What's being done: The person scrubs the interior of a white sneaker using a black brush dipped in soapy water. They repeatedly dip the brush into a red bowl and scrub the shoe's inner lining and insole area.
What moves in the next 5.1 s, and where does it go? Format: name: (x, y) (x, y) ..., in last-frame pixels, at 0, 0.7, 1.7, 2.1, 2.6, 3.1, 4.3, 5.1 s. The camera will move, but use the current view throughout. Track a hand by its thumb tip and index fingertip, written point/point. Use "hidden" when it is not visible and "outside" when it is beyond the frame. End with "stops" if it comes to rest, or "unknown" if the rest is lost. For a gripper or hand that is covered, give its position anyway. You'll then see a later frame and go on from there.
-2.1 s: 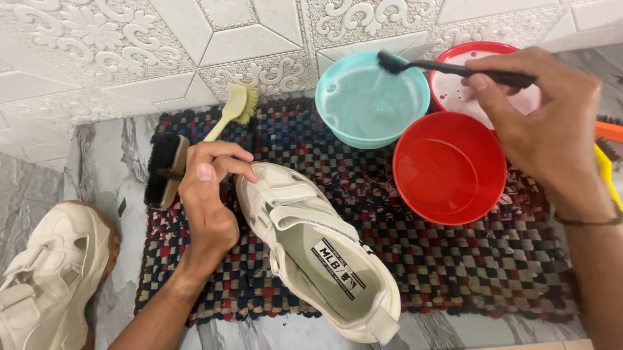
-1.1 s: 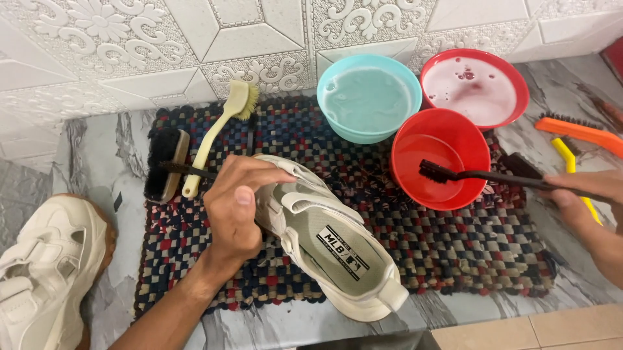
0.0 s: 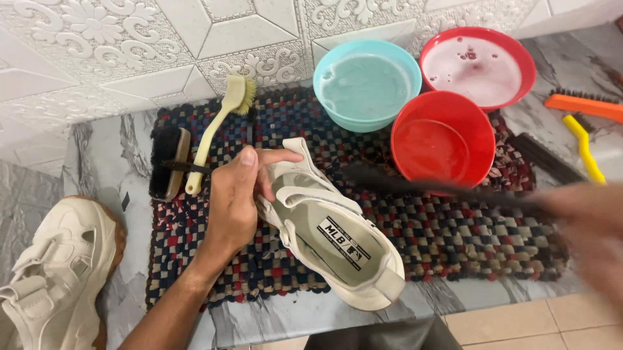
white strap sneaker: (329, 231) (322, 234) (309, 237) (305, 209) (303, 187) (302, 193) (322, 228) (307, 213)
slim black scrubbing brush: (502, 168) (366, 269) (309, 214) (310, 222) hidden hidden (330, 193) (314, 212)
left hand: (249, 153)/(298, 158) (248, 154)/(267, 202) (269, 174)/(299, 158) (270, 177)/(302, 159) (271, 179)/(302, 160) (268, 179)/(302, 160) (261, 158)/(297, 153) (259, 157)/(298, 153)

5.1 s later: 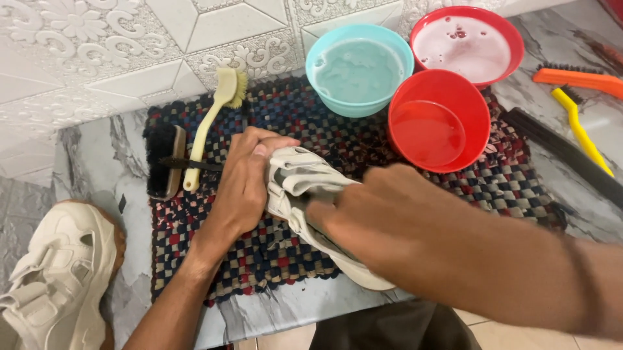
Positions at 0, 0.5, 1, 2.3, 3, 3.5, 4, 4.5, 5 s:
white strap sneaker: (310, 199) (313, 196) (314, 193) (294, 182) (313, 211) (325, 213) (339, 222) (338, 226) (335, 220)
slim black scrubbing brush: (316, 197) (303, 205) (317, 209) (292, 181) (325, 184) (323, 217) (420, 244) (476, 245) (434, 245)
left hand: (258, 145)/(296, 140) (260, 146)/(296, 141) (262, 146)/(298, 143) (261, 148)/(296, 142) (260, 147)/(296, 142) (257, 151)/(296, 144) (259, 158)/(293, 147) (258, 165)/(292, 148) (257, 154)/(293, 141)
right hand: (368, 220)/(344, 220) (369, 219)/(349, 219) (375, 233)/(354, 240) (331, 196)/(323, 214) (355, 203)/(354, 217) (378, 225)/(371, 242) (451, 269)/(420, 230) (511, 273)/(484, 258) (478, 261)/(471, 246)

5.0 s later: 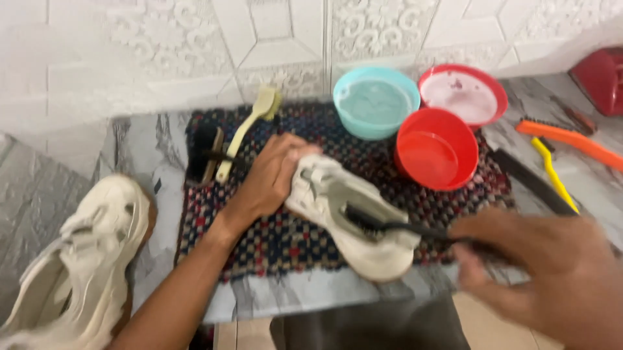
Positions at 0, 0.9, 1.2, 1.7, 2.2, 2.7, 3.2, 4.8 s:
white strap sneaker: (349, 216) (341, 215) (342, 216) (339, 205) (337, 200) (328, 201) (322, 197) (342, 232)
slim black scrubbing brush: (428, 233) (356, 214) (354, 206) (353, 199) (349, 195) hidden hidden hidden
left hand: (296, 153)/(321, 150) (299, 152)/(320, 156) (298, 154)/(319, 157) (301, 151)/(322, 154) (305, 147)/(325, 153) (305, 150)/(323, 154) (301, 151)/(321, 156) (318, 180)/(316, 180)
right hand: (460, 247)/(456, 234) (376, 221)/(376, 225) (391, 216)/(371, 222) (384, 233)/(368, 228) (395, 223)/(375, 231) (376, 214)/(372, 227) (369, 201)/(345, 203) unknown

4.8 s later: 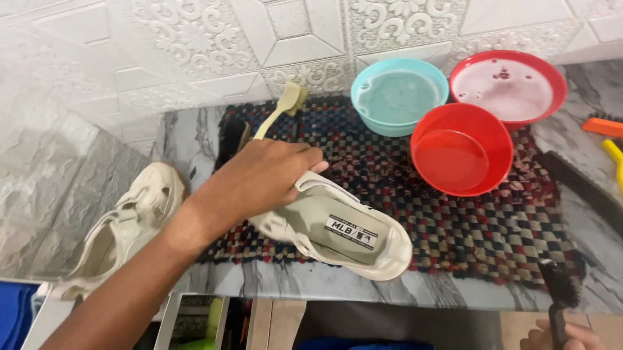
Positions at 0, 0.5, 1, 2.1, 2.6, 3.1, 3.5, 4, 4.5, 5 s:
white strap sneaker: (331, 228) (308, 256) (304, 262) (311, 258) (321, 251) (322, 254) (327, 252) (326, 251) (324, 247) (324, 260)
slim black scrubbing brush: hidden (524, 314) outside (468, 250) (550, 260) (583, 183) (577, 72) (572, 61) (566, 47) (429, 70)
left hand: (309, 175)/(310, 176) (272, 215)/(284, 218) (284, 297)/(306, 216) (281, 278)/(300, 219) (349, 292)/(314, 249) (298, 282)/(309, 279) (310, 268)/(263, 236) (291, 257)/(279, 250) (295, 257)/(293, 249) (292, 264)/(293, 253)

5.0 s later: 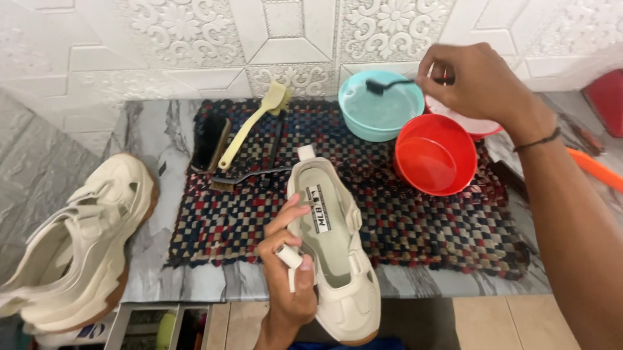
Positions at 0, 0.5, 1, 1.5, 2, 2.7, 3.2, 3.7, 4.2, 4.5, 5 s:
white strap sneaker: (333, 248) (333, 240) (334, 237) (329, 234) (317, 218) (321, 232) (321, 226) (328, 228) (326, 230) (325, 231) (331, 233)
slim black scrubbing brush: (414, 81) (479, 135) (472, 179) (430, 183) (324, 213) (340, 257) (344, 249) (350, 237) (342, 245) (332, 224) (349, 235)
right hand: (421, 81)/(424, 84) (489, 144)/(492, 141) (481, 187)/(483, 181) (463, 207)/(459, 195) (352, 252)/(347, 253) (361, 263)/(351, 253) (364, 273)/(355, 264) (364, 252)/(356, 246) (362, 254)/(355, 254) (348, 244)/(354, 247) (388, 259)/(373, 259)

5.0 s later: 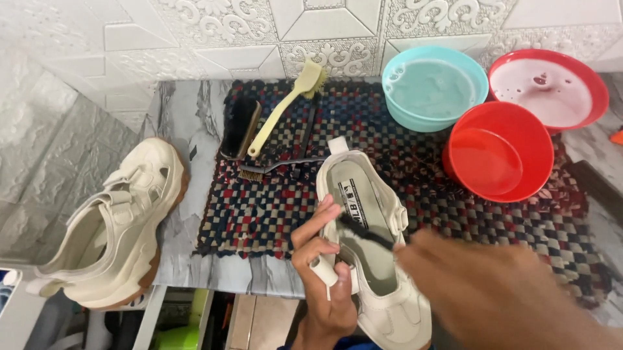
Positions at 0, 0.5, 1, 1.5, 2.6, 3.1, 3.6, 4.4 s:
white strap sneaker: (370, 248) (375, 243) (376, 242) (371, 246) (361, 237) (359, 237) (363, 236) (382, 249)
slim black scrubbing brush: (387, 243) (553, 175) (546, 174) (381, 196) (385, 229) (375, 206) (379, 203) (398, 218)
left hand: (336, 263)/(337, 249) (341, 261)/(336, 248) (340, 261)/(337, 248) (339, 260)/(338, 247) (342, 262)/(342, 249) (342, 256)/(342, 245) (346, 260)/(346, 247) (351, 260)/(348, 249)
right hand: (433, 276)/(415, 274) (560, 187)/(568, 176) (550, 186)/(557, 174) (406, 222)/(408, 234) (408, 263)/(405, 293) (401, 246)/(399, 260) (403, 246)/(398, 240) (418, 253)/(412, 258)

